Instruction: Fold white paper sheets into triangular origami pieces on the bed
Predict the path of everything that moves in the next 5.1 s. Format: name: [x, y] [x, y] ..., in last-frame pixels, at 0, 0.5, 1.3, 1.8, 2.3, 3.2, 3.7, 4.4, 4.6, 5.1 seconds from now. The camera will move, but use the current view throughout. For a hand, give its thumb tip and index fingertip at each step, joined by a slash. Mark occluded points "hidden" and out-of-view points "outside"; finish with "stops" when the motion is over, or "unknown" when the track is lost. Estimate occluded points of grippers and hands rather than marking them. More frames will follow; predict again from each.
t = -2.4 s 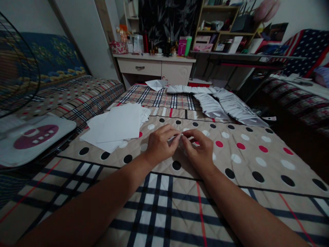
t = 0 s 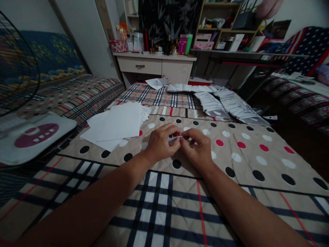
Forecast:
small folded white origami piece: [177, 137] [182, 140] [184, 140] [182, 137] [181, 138] [180, 138] [180, 140] [178, 138] stops
left hand: [177, 138]/[180, 138] [172, 138]/[175, 137] [183, 148]/[179, 144] [170, 139]/[173, 139] [177, 145]/[179, 140] [175, 141]/[177, 139] [178, 142]/[183, 136] [176, 138]/[176, 138] [178, 142]/[174, 137] [177, 145]/[177, 140]
right hand: [182, 139]/[181, 139] [193, 136]/[189, 135] [192, 136]/[189, 132] [193, 137]/[189, 131] [191, 137]/[185, 129] [187, 143]/[179, 133] [183, 139]/[181, 138] [181, 140]/[182, 139] [181, 141]/[183, 139] [179, 143]/[182, 144]

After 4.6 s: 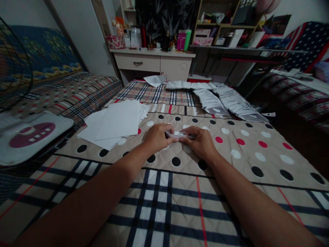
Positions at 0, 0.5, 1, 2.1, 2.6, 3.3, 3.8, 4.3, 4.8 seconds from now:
left hand: [178, 139]/[173, 135] [176, 143]/[176, 138] [171, 137]/[177, 141] [177, 133]/[172, 132] [175, 138]/[174, 136] [170, 136]/[175, 138] [176, 137]/[178, 140] [174, 133]/[172, 127] [172, 122]/[175, 123]
right hand: [180, 138]/[182, 137] [178, 141]/[182, 141] [181, 137]/[185, 132] [179, 136]/[186, 128] [182, 140]/[182, 139] [184, 139]/[183, 140] [178, 140]/[182, 137] [182, 137]/[181, 135] [186, 132]/[185, 130]

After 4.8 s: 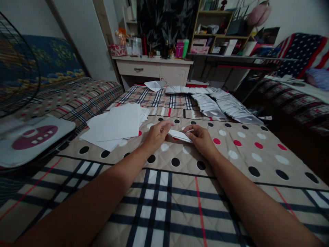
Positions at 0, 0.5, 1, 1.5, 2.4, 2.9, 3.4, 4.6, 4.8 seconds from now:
left hand: [172, 124]/[174, 125] [174, 131]/[175, 130] [175, 139]/[177, 135] [179, 140]/[178, 138] [177, 135]/[177, 137] [179, 136]/[178, 134] [175, 135]/[177, 132] [172, 135]/[172, 131] [173, 137]/[173, 133]
right hand: [185, 133]/[184, 132] [189, 128]/[184, 134] [181, 141]/[183, 136] [179, 140]/[179, 139] [181, 137]/[180, 141] [186, 135]/[184, 133] [182, 137]/[183, 136] [190, 133]/[190, 133] [191, 135]/[187, 133]

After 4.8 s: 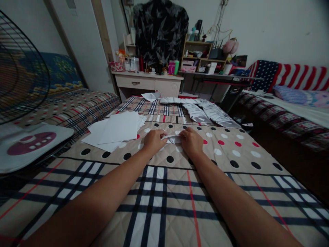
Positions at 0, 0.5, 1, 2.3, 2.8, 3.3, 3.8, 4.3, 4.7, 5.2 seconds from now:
small folded white origami piece: [173, 139] [201, 127] [204, 122] hidden hidden hidden hidden hidden hidden hidden
white paper sheet: [118, 129] [118, 129] [118, 129] [118, 129] [118, 129] [122, 127] [124, 127] [125, 126] [126, 126] [143, 132]
left hand: [168, 139]/[168, 135] [168, 138]/[168, 137] [167, 138]/[169, 138] [158, 132]/[161, 130] [140, 130]/[125, 120] [134, 119]/[127, 118] [129, 113]/[129, 108] [126, 112]/[128, 107] [126, 111]/[128, 111] [150, 101]/[151, 105]
right hand: [183, 136]/[180, 136] [210, 125]/[208, 124] [210, 121]/[209, 119] [191, 128]/[191, 125] [183, 131]/[184, 127] [183, 131]/[184, 128] [183, 130]/[184, 128] [183, 131]/[184, 128] [183, 131]/[184, 129] [162, 125]/[158, 126]

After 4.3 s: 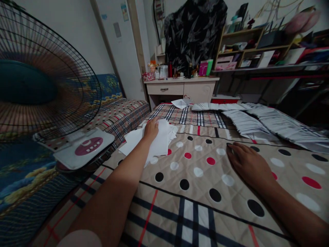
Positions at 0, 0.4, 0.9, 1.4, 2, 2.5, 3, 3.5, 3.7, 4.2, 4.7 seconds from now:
white paper sheet: [156, 139] [157, 140] [184, 163] [192, 167] [215, 147] [215, 142] [211, 141] [213, 130] [207, 131] [209, 146] [219, 147]
left hand: [157, 122]/[159, 117] [157, 122]/[159, 121] [186, 114]/[186, 118] [193, 125]/[193, 124] [219, 157]/[203, 149] [217, 156]/[208, 152] [211, 152]/[207, 153] [203, 128]/[199, 130] [194, 124]/[192, 126] [187, 135]/[185, 136] [222, 169]/[212, 156]
right hand: [229, 151]/[228, 146] [229, 152]/[228, 147] [205, 148]/[196, 146] [202, 149]/[197, 151] [224, 140]/[221, 139] [222, 140]/[213, 143] [215, 141]/[211, 145] [227, 137]/[214, 136] [220, 138]/[220, 135] [217, 143]/[220, 140] [219, 142]/[220, 143]

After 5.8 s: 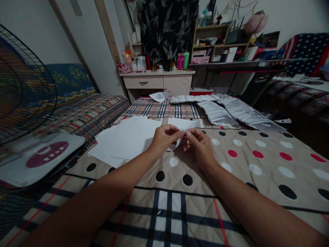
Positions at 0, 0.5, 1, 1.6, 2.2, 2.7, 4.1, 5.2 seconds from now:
white paper sheet: [182, 134] [184, 127] [182, 126] [183, 127] [159, 105] [163, 98] [128, 135] [128, 135]
white paper sheet: [181, 124] [176, 125] [174, 125] [174, 126] [175, 128] [158, 127] [192, 122] [182, 143]
left hand: [185, 132]/[179, 133] [190, 142]/[186, 141] [187, 137]/[184, 142] [186, 140]/[185, 142] [144, 104]/[141, 106] [127, 87]/[127, 90] [163, 114]/[163, 112] [172, 141]/[178, 138]
right hand: [187, 132]/[187, 137] [188, 132]/[188, 139] [184, 134]/[186, 141] [185, 135]/[186, 143] [190, 136]/[191, 129] [172, 137]/[176, 131] [199, 134]/[213, 117] [199, 146]/[189, 141]

